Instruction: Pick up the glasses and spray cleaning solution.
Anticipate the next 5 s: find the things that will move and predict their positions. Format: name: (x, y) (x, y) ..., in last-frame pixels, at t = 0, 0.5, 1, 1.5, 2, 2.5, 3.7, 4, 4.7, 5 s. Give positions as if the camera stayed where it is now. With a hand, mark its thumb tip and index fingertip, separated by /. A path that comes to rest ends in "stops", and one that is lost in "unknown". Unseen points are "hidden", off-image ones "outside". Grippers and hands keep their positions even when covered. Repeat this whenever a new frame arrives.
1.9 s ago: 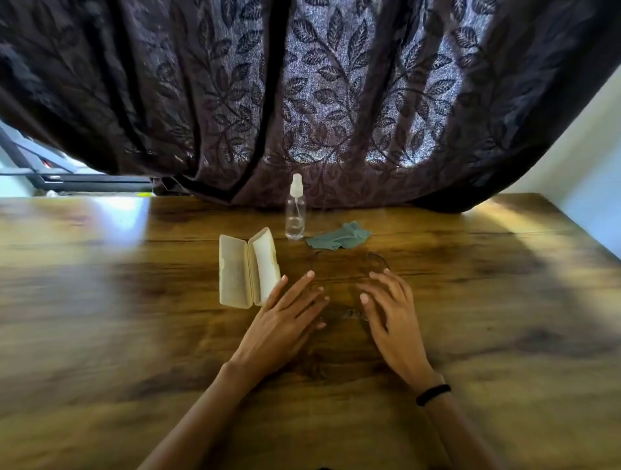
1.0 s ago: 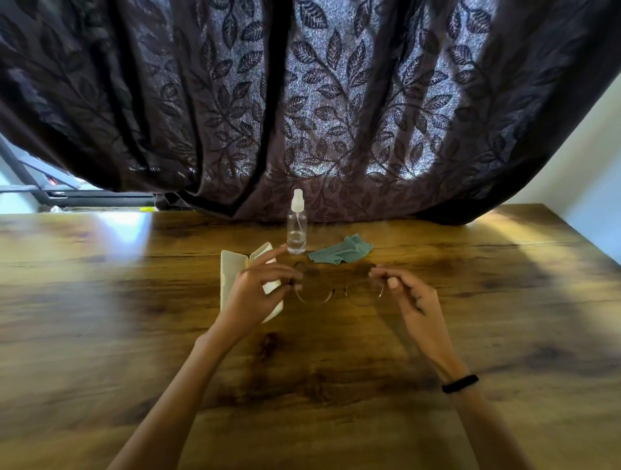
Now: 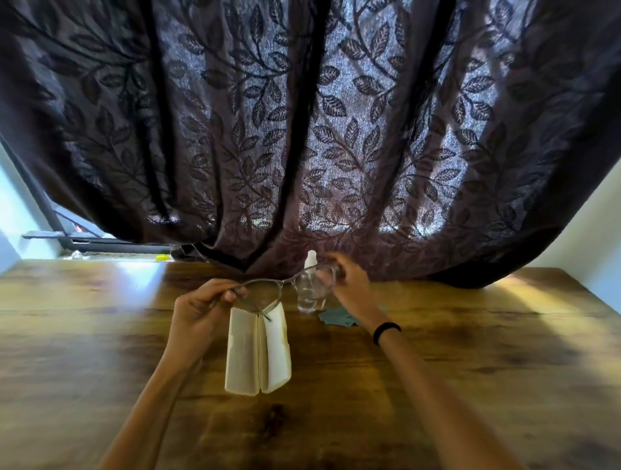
thin-framed eyeglasses: (287, 287) (283, 284) (329, 289) (343, 294) (340, 294) (339, 294) (317, 290) (315, 322) (324, 316) (321, 305)
clear spray bottle with white nozzle: (310, 285) (330, 282) (374, 325) (360, 339) (406, 337) (425, 337) (421, 353) (421, 353) (421, 353) (422, 344)
left hand: (232, 295)/(244, 283) (228, 292)/(241, 281) (279, 290)/(292, 284) (296, 294)/(306, 284) (290, 295)/(299, 286) (290, 295)/(298, 287) (292, 316)/(308, 310) (292, 290)/(313, 286) (294, 313)/(295, 299) (290, 309)/(291, 296)
right hand: (320, 274)/(321, 256) (327, 273)/(342, 251) (350, 306)/(370, 263) (331, 324)/(339, 285) (379, 317)/(401, 275) (403, 316)/(449, 279) (418, 268)/(420, 257) (382, 269)/(382, 261) (396, 280)/(436, 239) (402, 325)/(450, 286)

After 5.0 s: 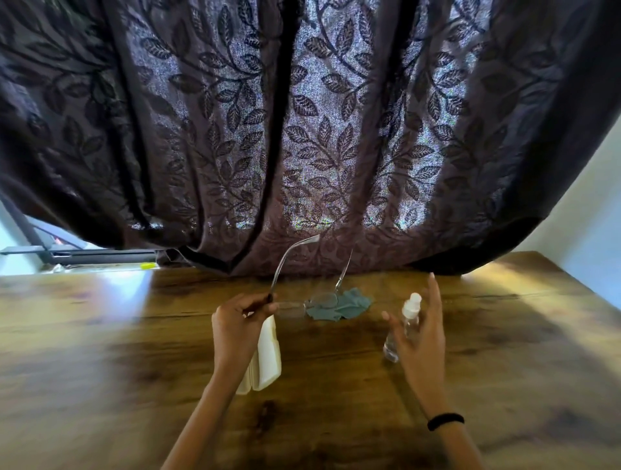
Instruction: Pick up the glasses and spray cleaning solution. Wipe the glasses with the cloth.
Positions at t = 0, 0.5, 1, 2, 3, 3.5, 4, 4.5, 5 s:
thin-framed eyeglasses: (306, 300) (313, 302) (314, 296) (308, 292) (291, 291) (299, 288) (305, 285) (306, 284) (303, 280)
clear spray bottle with white nozzle: (403, 329) (347, 333) (369, 326) (402, 325) stops
green cleaning cloth: (341, 306) (341, 306) (341, 306) (341, 306) (323, 316) (332, 312) (300, 317) (283, 337) (289, 337)
left hand: (276, 306)/(276, 293) (285, 307)/(291, 294) (280, 307)/(291, 294) (273, 306)/(276, 290) (257, 307)/(255, 293) (268, 305)/(265, 288) (269, 302)/(268, 285) (265, 301)/(267, 284) (266, 297)/(264, 279)
right hand: (385, 313)/(427, 273) (327, 312)/(322, 286) (353, 297)/(355, 271) (392, 298)/(415, 279) (337, 303)/(337, 303) (338, 316)/(335, 301) (304, 318)/(287, 294) (295, 313)/(280, 292) (300, 311)/(274, 287)

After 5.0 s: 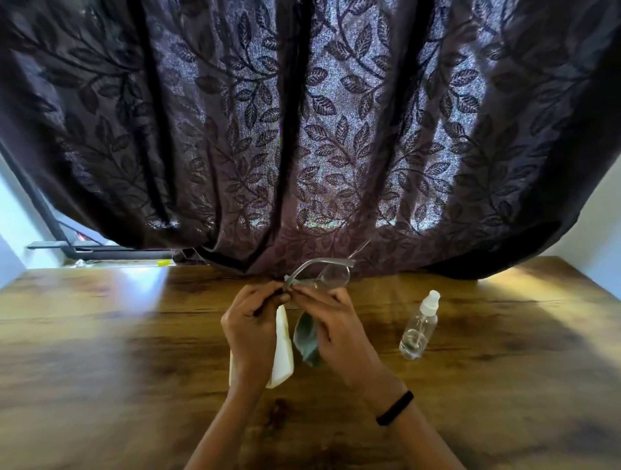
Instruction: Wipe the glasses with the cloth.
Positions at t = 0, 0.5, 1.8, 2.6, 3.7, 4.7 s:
thin-framed eyeglasses: (317, 279) (314, 277) (317, 290) (312, 285) (315, 286) (301, 287)
green cleaning cloth: (307, 334) (310, 313) (349, 300) (336, 286) (341, 335) (358, 354)
left hand: (280, 296)/(279, 278) (274, 295)/(271, 276) (270, 296)/(272, 279) (269, 288)/(268, 271) (276, 288)/(275, 274) (263, 291)/(259, 278)
right hand: (314, 310)/(289, 286) (319, 315)/(286, 287) (351, 294)/(345, 269) (367, 308)/(333, 271) (350, 308)/(321, 275) (364, 323)/(345, 311)

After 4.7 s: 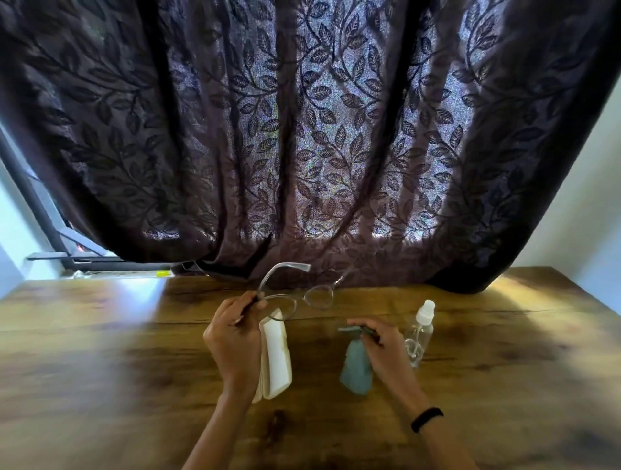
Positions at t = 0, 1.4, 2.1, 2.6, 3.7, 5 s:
thin-framed eyeglasses: (300, 298) (330, 309) (339, 262) (325, 267) (319, 267) (322, 280)
green cleaning cloth: (356, 363) (369, 374) (369, 374) (368, 363) (312, 286) (342, 275)
left hand: (262, 302)/(259, 288) (335, 297)/(341, 266) (309, 292)/(309, 285) (295, 297)/(296, 287) (305, 298)/(305, 289) (310, 311)/(310, 306)
right hand: (362, 333)/(343, 321) (349, 286)/(344, 279) (374, 293)/(369, 285) (355, 352)/(347, 340) (334, 303)/(309, 281) (342, 266)/(330, 252)

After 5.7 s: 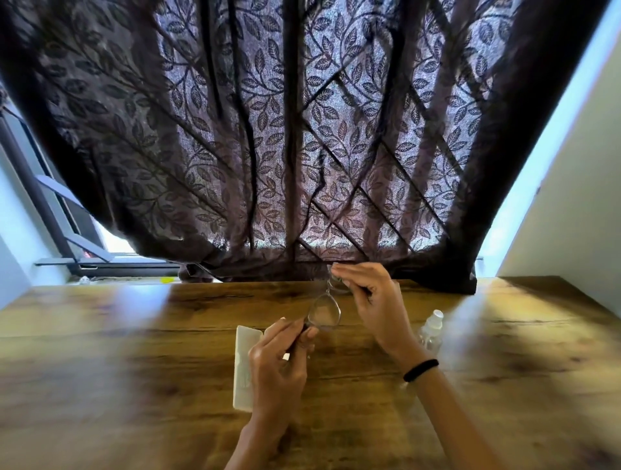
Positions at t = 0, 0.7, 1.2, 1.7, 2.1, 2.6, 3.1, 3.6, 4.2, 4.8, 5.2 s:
thin-framed eyeglasses: (329, 292) (328, 297) (314, 289) (324, 288) (317, 277) (316, 279) (327, 290) (310, 282) (318, 287) (317, 287) (309, 281)
green cleaning cloth: (340, 281) (337, 278) (361, 306) (348, 292) (346, 318) (351, 323) (350, 310) (346, 358) (309, 331) (324, 357) (334, 382)
left hand: (314, 327)/(314, 315) (311, 334)/(313, 322) (290, 319)/(297, 318) (288, 314)/(301, 315) (280, 308)/(292, 300) (280, 313)/(293, 319) (293, 314)/(307, 322) (279, 306)/(294, 310) (298, 303)/(308, 297) (297, 305)/(309, 305) (285, 294)/(299, 295)
right hand: (345, 280)/(333, 264) (346, 279)/(332, 266) (361, 298)/(360, 278) (343, 278)/(348, 256) (339, 308)/(341, 300) (342, 313)/(346, 301) (345, 293)/(344, 286) (335, 345)/(339, 334) (303, 320)/(309, 308) (304, 356)/(304, 347) (316, 385)/(316, 370)

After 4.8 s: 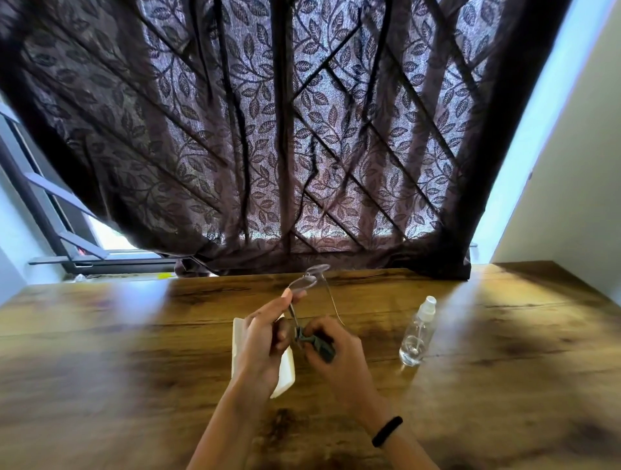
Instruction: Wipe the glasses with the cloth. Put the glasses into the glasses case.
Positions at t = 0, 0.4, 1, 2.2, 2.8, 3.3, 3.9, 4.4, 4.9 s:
thin-framed eyeglasses: (310, 276) (302, 270) (304, 264) (332, 299) (327, 331) (325, 343) (318, 347) (305, 345) (271, 335)
green cleaning cloth: (317, 344) (329, 368) (311, 340) (378, 373) stops
left hand: (291, 295)/(304, 295) (279, 284)/(293, 284) (281, 280)/(295, 280) (282, 310)/(295, 308) (278, 316)/(291, 294) (283, 330)/(280, 303) (277, 334)/(284, 310) (275, 353)/(286, 336) (253, 363)/(254, 339)
right hand: (300, 345)/(299, 336) (312, 372)/(312, 358) (294, 341)/(292, 329) (371, 328)/(363, 324) (370, 314)/(364, 315) (366, 333)/(366, 316) (357, 336)/(350, 331) (344, 316)/(340, 305) (269, 288)/(265, 284)

